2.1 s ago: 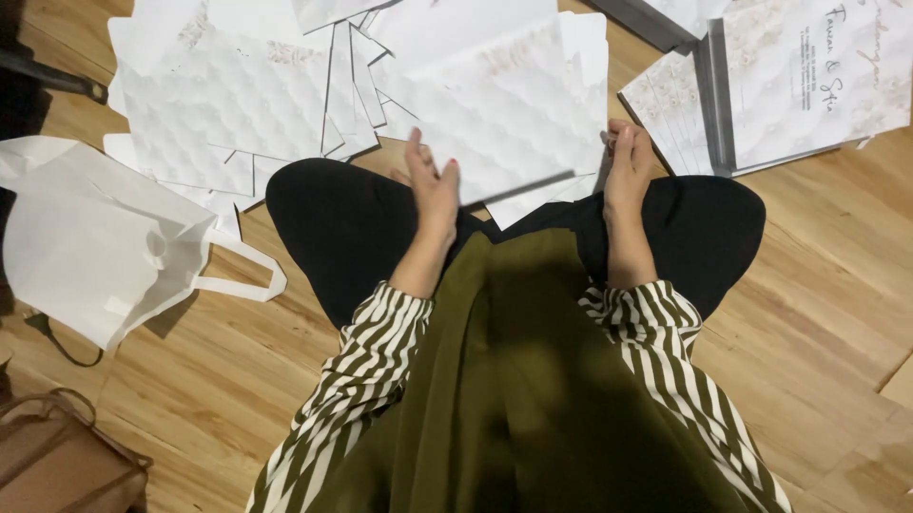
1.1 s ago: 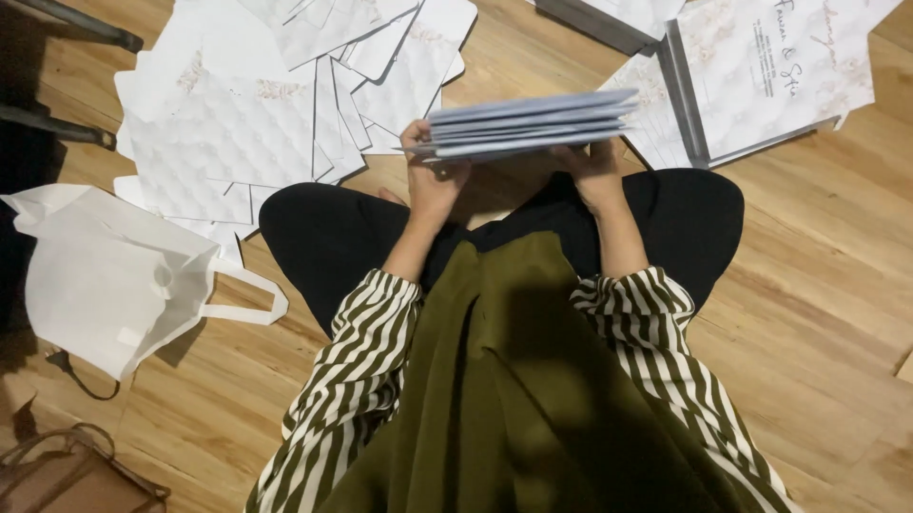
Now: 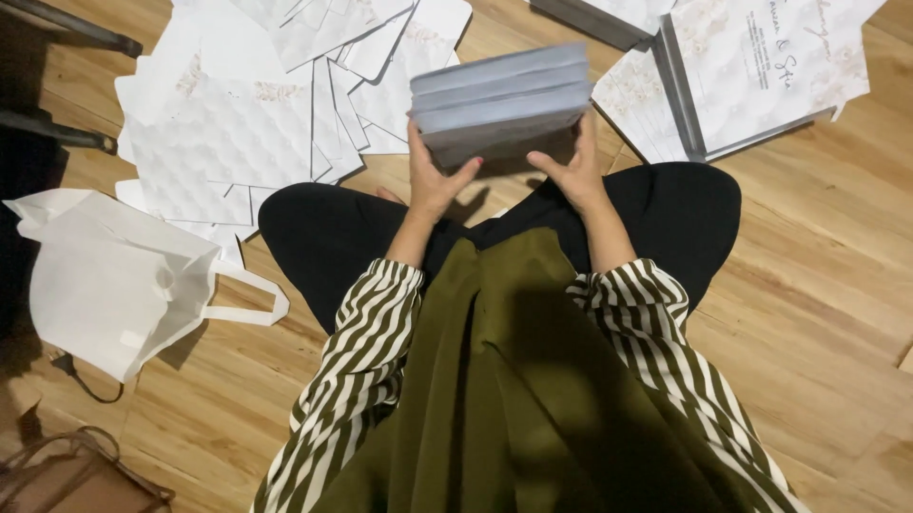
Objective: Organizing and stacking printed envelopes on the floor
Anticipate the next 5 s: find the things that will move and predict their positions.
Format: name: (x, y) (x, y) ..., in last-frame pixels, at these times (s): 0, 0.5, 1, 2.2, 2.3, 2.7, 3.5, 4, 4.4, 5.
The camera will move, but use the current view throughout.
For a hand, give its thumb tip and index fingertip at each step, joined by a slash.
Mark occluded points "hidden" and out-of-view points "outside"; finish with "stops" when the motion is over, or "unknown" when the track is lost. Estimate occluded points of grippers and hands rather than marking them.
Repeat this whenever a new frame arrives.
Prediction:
stack of white printed envelopes: (501, 108) (505, 105) (498, 98) (507, 103) (505, 102) (498, 102) (514, 139) (538, 138) (521, 150) (521, 142)
left hand: (482, 164)/(421, 111) (490, 163)/(417, 95) (477, 163)/(412, 92) (483, 172)/(413, 97) (482, 173)/(411, 97) (481, 178)/(411, 94) (477, 166)/(456, 133) (405, 168)/(368, 133) (420, 182)/(392, 146) (463, 149)/(456, 118)
right hand: (524, 158)/(579, 95) (527, 166)/(584, 104) (590, 128)/(581, 119) (579, 126)/(584, 117) (590, 124)/(590, 115) (574, 130)/(574, 122) (544, 148)/(559, 101) (532, 139)/(541, 112) (534, 140)/(530, 120) (574, 146)/(581, 116)

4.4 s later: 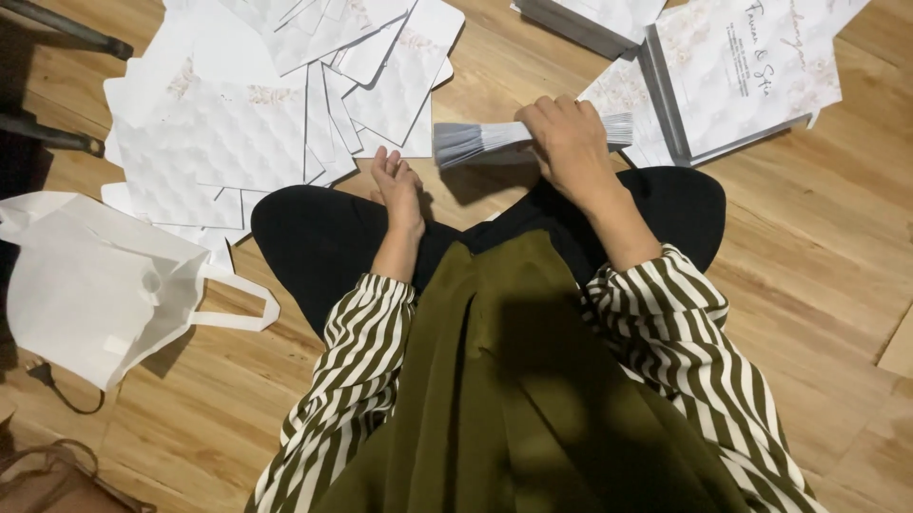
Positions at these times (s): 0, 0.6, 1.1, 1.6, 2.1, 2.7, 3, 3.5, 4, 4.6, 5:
stack of white printed envelopes: (528, 140) (512, 139) (504, 113) (503, 127) stops
white floral envelope: (244, 114) (244, 114) (244, 114) (232, 166) (170, 156) (417, 108) (470, 122) (408, 107) hidden hidden hidden
white floral envelope: hidden hidden hidden hidden hidden (202, 166) (219, 167) (288, 126) (514, 99) (501, 115) (505, 111)
white floral envelope: hidden hidden hidden hidden hidden hidden hidden (161, 182) (161, 182) (214, 138) (159, 131)
left hand: (411, 185)/(382, 149) (455, 151)/(447, 120) (433, 147)/(408, 114) (269, 172)/(199, 151) (144, 187)/(137, 172) (242, 153)/(199, 125) (229, 177)/(182, 200) (231, 161)/(199, 142) (249, 119)/(216, 102) (232, 173)/(161, 145) (107, 169)/(102, 155)
right hand: (527, 140)/(522, 119) (563, 147)/(569, 118) (558, 146)/(572, 110) (555, 162)/(571, 130) (529, 138)/(536, 113) (516, 149)/(529, 130) (554, 169)/(570, 146) (521, 154)/(529, 122) (542, 133)/(559, 105) (515, 172)/(545, 104) (521, 147)/(556, 96)

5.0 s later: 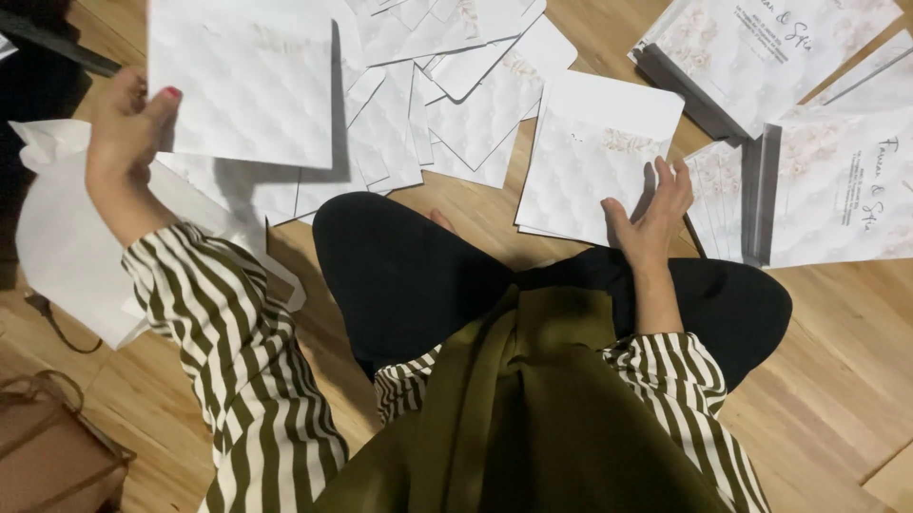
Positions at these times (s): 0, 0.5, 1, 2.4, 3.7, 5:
white floral envelope: (242, 74) (580, 159) (581, 157) hidden hidden hidden
small bunch of white envelopes: (435, 26) (435, 26) outside (552, 138) (622, 144) (626, 162)
left hand: (170, 96)/(167, 78) (473, 114)/(460, 72) (418, 3)/outside (468, 121)/(469, 100) (492, 122)/(493, 113) (505, 138)/(514, 130)
right hand: (603, 198)/(657, 162) (584, 193)/(644, 143) (585, 174)/(631, 143) (595, 173)/(597, 150) (712, 185)/(724, 185) (688, 186)/(695, 187)

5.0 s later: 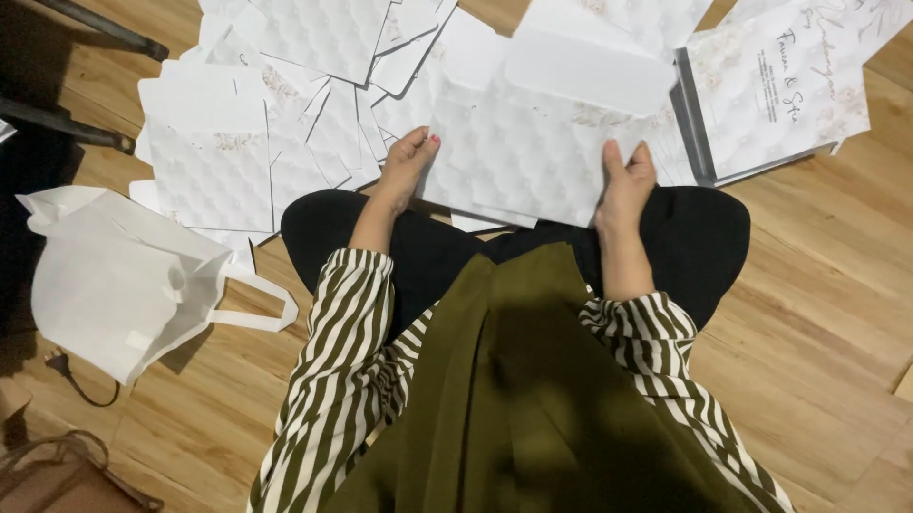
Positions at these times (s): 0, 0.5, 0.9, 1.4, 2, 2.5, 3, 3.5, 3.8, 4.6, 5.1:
stack of white printed envelopes: (506, 192) (516, 151) (527, 138) (530, 139) (533, 141) (537, 154) (540, 152) (545, 165) (541, 141) (537, 123) (533, 122)
small bunch of white envelopes: (535, 128) (516, 134) (527, 127) hidden hidden hidden hidden hidden hidden hidden hidden
left hand: (433, 138)/(443, 130) (440, 135)/(435, 135) (464, 140)/(446, 136) (490, 159)/(461, 153) (497, 166)/(441, 107) (506, 184)/(460, 128) (508, 194)/(465, 132) (512, 202)/(462, 128) (509, 180)/(452, 97) (505, 169)/(447, 82) (512, 176)/(452, 88)
right hand: (614, 141)/(622, 140) (559, 144)/(573, 132) (573, 145)/(607, 118) (548, 161)/(586, 149) (561, 181)/(596, 136) (557, 183)/(582, 151) (554, 189)/(574, 162) (564, 199)/(633, 143) (629, 169)/(628, 163) (622, 145)/(624, 142) (604, 164)/(608, 148)

